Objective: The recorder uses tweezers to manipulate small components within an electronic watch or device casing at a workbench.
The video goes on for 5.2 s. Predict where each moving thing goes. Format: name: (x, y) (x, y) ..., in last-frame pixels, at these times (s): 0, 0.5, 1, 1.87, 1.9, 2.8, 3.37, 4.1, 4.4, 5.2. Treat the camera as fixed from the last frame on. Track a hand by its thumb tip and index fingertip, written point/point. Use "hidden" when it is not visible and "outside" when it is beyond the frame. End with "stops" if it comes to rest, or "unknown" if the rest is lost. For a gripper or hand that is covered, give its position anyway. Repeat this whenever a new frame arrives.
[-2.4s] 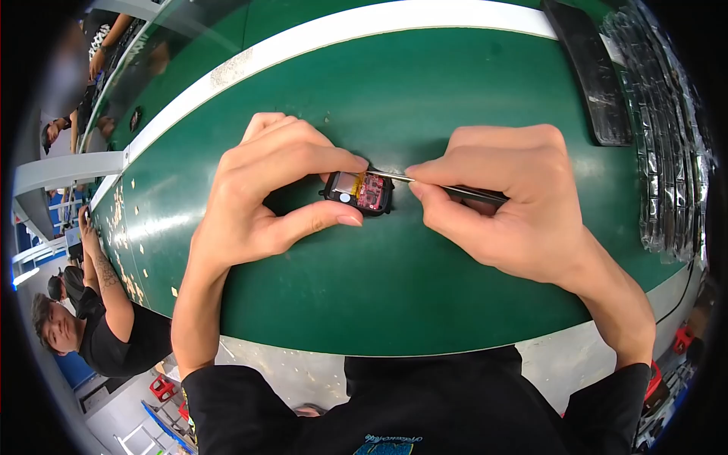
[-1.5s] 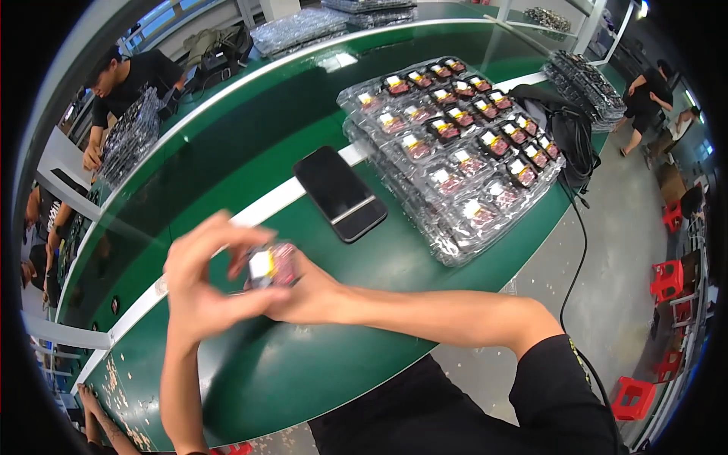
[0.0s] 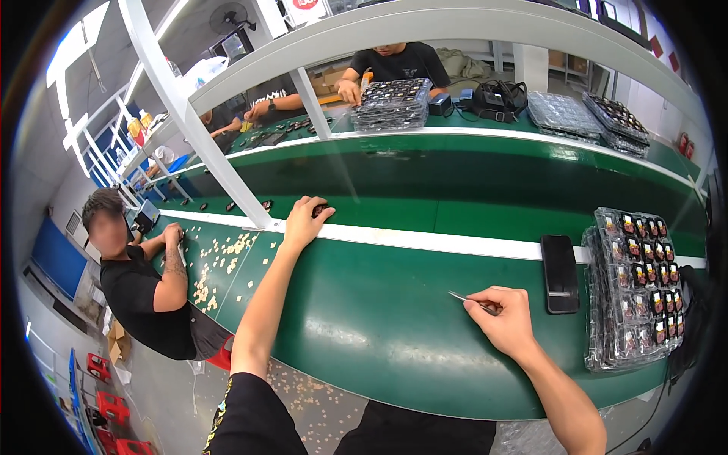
metal tweezers: (473, 301) (481, 298) (479, 302) (463, 320) (463, 320) (462, 321) (462, 323) (460, 326) (461, 327) (458, 293)
open black watch casing: (320, 210) (417, 299) (419, 300) (429, 318) (428, 318) (424, 317) (424, 319) (425, 319) (427, 319) (417, 312)
left hand: (331, 211)/(324, 200) (415, 316)/(439, 286) (406, 317)/(418, 281) (414, 337)/(430, 305) (414, 337)/(429, 305) (410, 339)/(422, 303) (414, 338)/(422, 306) (416, 333)/(427, 309) (416, 335)/(430, 309) (410, 330)/(417, 299)
right hand: (468, 304)/(470, 299) (477, 301)/(477, 298) (476, 303)/(475, 298) (459, 319)/(460, 318) (458, 319)/(459, 317) (459, 320)/(456, 315) (458, 322)/(455, 318) (457, 325)/(454, 321) (459, 328)/(457, 325) (460, 295)/(458, 294)

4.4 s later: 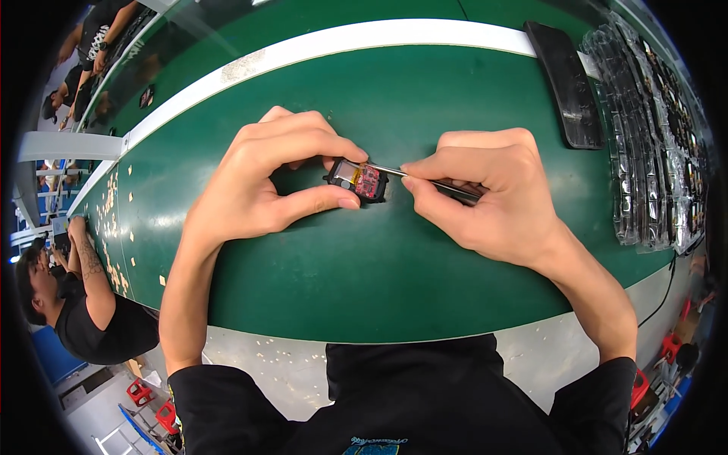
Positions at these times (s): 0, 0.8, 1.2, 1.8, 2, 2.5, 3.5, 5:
metal tweezers: (425, 181) (402, 117) (412, 103) (429, 123) (432, 121) (451, 115) (443, 147) (425, 171)
open black watch casing: (357, 180) (336, 171) (678, 167) (687, 185) stops
open black watch casing: hidden hidden hidden hidden hidden hidden (373, 184) (354, 182)
left hand: (348, 212)/(357, 159) (336, 204)/(330, 147) (654, 182)/(672, 136) (637, 86)/(646, 68) outside (220, 67)/(220, 46) (364, 223)/(371, 155) (346, 223)/(351, 154)
right hand: (423, 182)/(418, 180) (408, 121)/(405, 120) (398, 102)/(399, 100) (421, 125)/(416, 130) (427, 124)/(425, 117) (443, 118)/(443, 117) (446, 155)/(438, 143) (424, 175)/(411, 160)

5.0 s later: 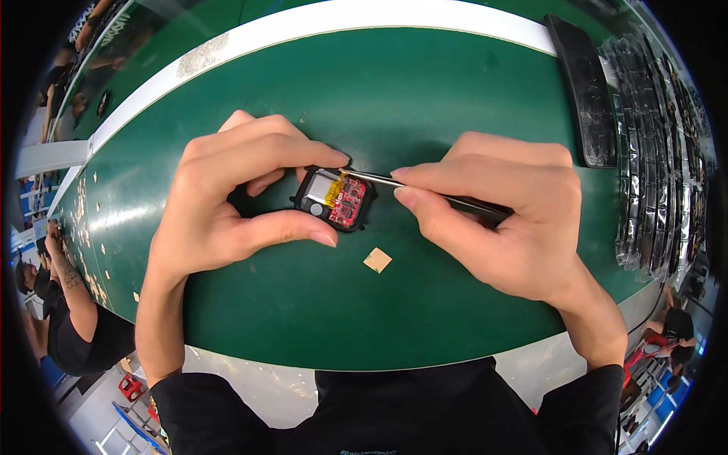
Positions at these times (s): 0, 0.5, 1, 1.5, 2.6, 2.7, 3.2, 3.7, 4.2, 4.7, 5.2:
metal tweezers: (423, 191) (425, 193) (425, 195) (425, 198) (425, 208) (426, 213) (439, 172) (408, 114) (420, 123) (431, 131) (431, 137)
open black watch casing: (334, 198) (334, 199) (336, 203) (339, 206) (336, 213) (335, 214) (335, 211) (324, 155) (691, 242) (684, 252) (684, 252)
left hand: (326, 247)/(331, 164) (324, 265)/(329, 161) (329, 268)/(332, 162) (330, 266)/(330, 165) (331, 271)/(326, 183) (329, 269)/(327, 182) (327, 254)/(331, 177) (348, 193)/(321, 100) (681, 256)/(701, 232) (659, 106)/(669, 94) (178, 53)/(175, 30)
right hand: (421, 194)/(408, 178) (423, 197)/(409, 182) (425, 197)/(412, 185) (428, 200)/(414, 188) (422, 207)/(409, 200) (425, 210)/(411, 203) (437, 174)/(434, 169) (412, 125)/(410, 122) (392, 124)/(382, 98) (422, 146)/(413, 140) (429, 143)/(424, 129)

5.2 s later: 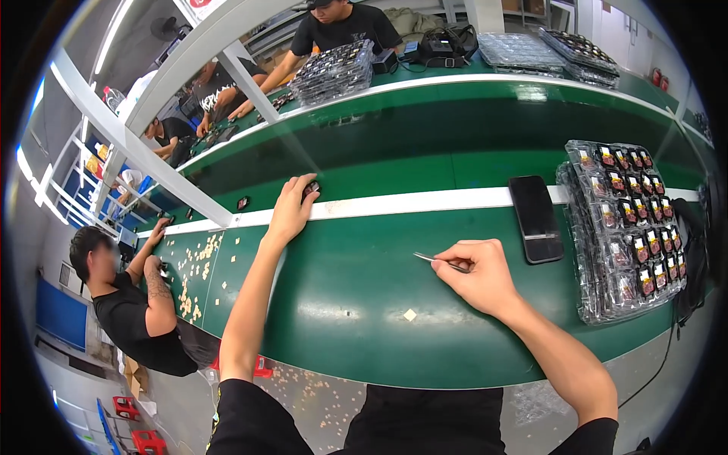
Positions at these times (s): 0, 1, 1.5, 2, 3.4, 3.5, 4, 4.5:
metal tweezers: (441, 263) (452, 263) (437, 289) (437, 286) (432, 288) stops
open black watch casing: (311, 189) (396, 279) (401, 290) (398, 288) stops
left hand: (316, 195)/(315, 178) (381, 300)/(395, 264) (389, 311)/(398, 273) (386, 313)/(394, 270) (384, 307)/(389, 276) stops
right hand: (439, 265)/(439, 260) (449, 266)/(447, 260) (437, 289)/(435, 284) (436, 287)/(430, 278) (430, 290)/(424, 283) stops

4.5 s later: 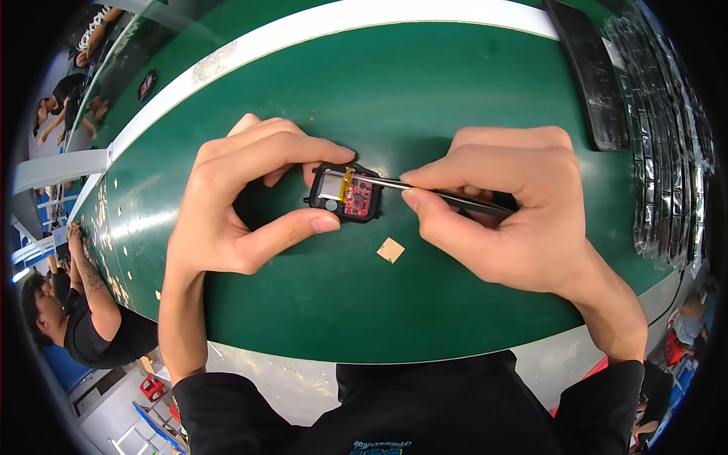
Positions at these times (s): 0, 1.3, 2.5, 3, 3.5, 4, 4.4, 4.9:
metal tweezers: (432, 193) (426, 189) (427, 199) (425, 193) (421, 193) (431, 174) (438, 158) (425, 107)
open black watch casing: (345, 192) (342, 194) (340, 202) (341, 196) (340, 196) (342, 194) (344, 192) (420, 110)
left hand: (330, 241)/(330, 158) (327, 239)/(326, 159) (323, 240)/(328, 170) (323, 239)/(323, 164) (324, 240)/(325, 163) (318, 238)/(328, 165) (332, 228)/(336, 164) (433, 166)/(415, 59)
right hand: (424, 194)/(415, 184) (425, 190)/(413, 179) (423, 201)/(411, 193) (422, 193)/(411, 185) (417, 195)/(408, 191) (425, 190)/(419, 188) (431, 160)/(429, 152) (421, 116)/(423, 111)

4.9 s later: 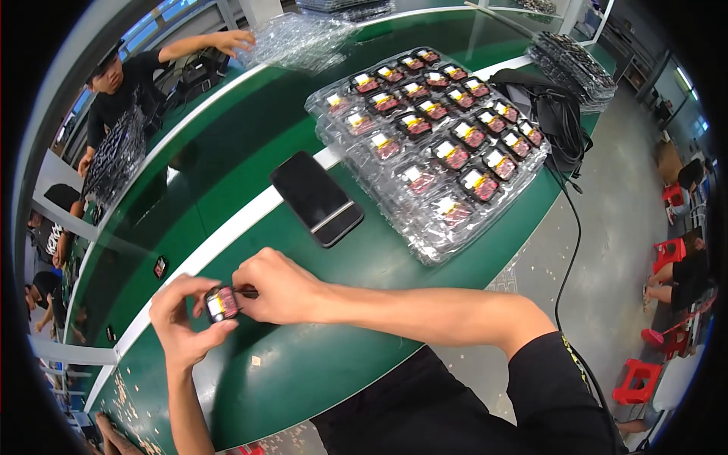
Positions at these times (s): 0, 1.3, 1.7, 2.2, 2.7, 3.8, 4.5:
metal tweezers: (243, 291) (250, 294) (252, 288) (257, 276) (257, 301) (257, 322) (258, 323)
open black watch casing: hidden (174, 253) (181, 256) (243, 335) (242, 339) (237, 337) (239, 343)
left hand: (235, 321)/(214, 284) (179, 261)/(172, 239) (189, 269)/(182, 243) (256, 359)/(241, 321) (253, 361)/(233, 325) (250, 356)/(226, 324) (248, 373)/(227, 327)
right hand: (242, 297)/(245, 293) (247, 298)/(248, 293) (249, 291)/(251, 285) (253, 280)/(250, 275) (256, 303)/(254, 299) (257, 321)/(247, 318) (259, 322)/(247, 321)

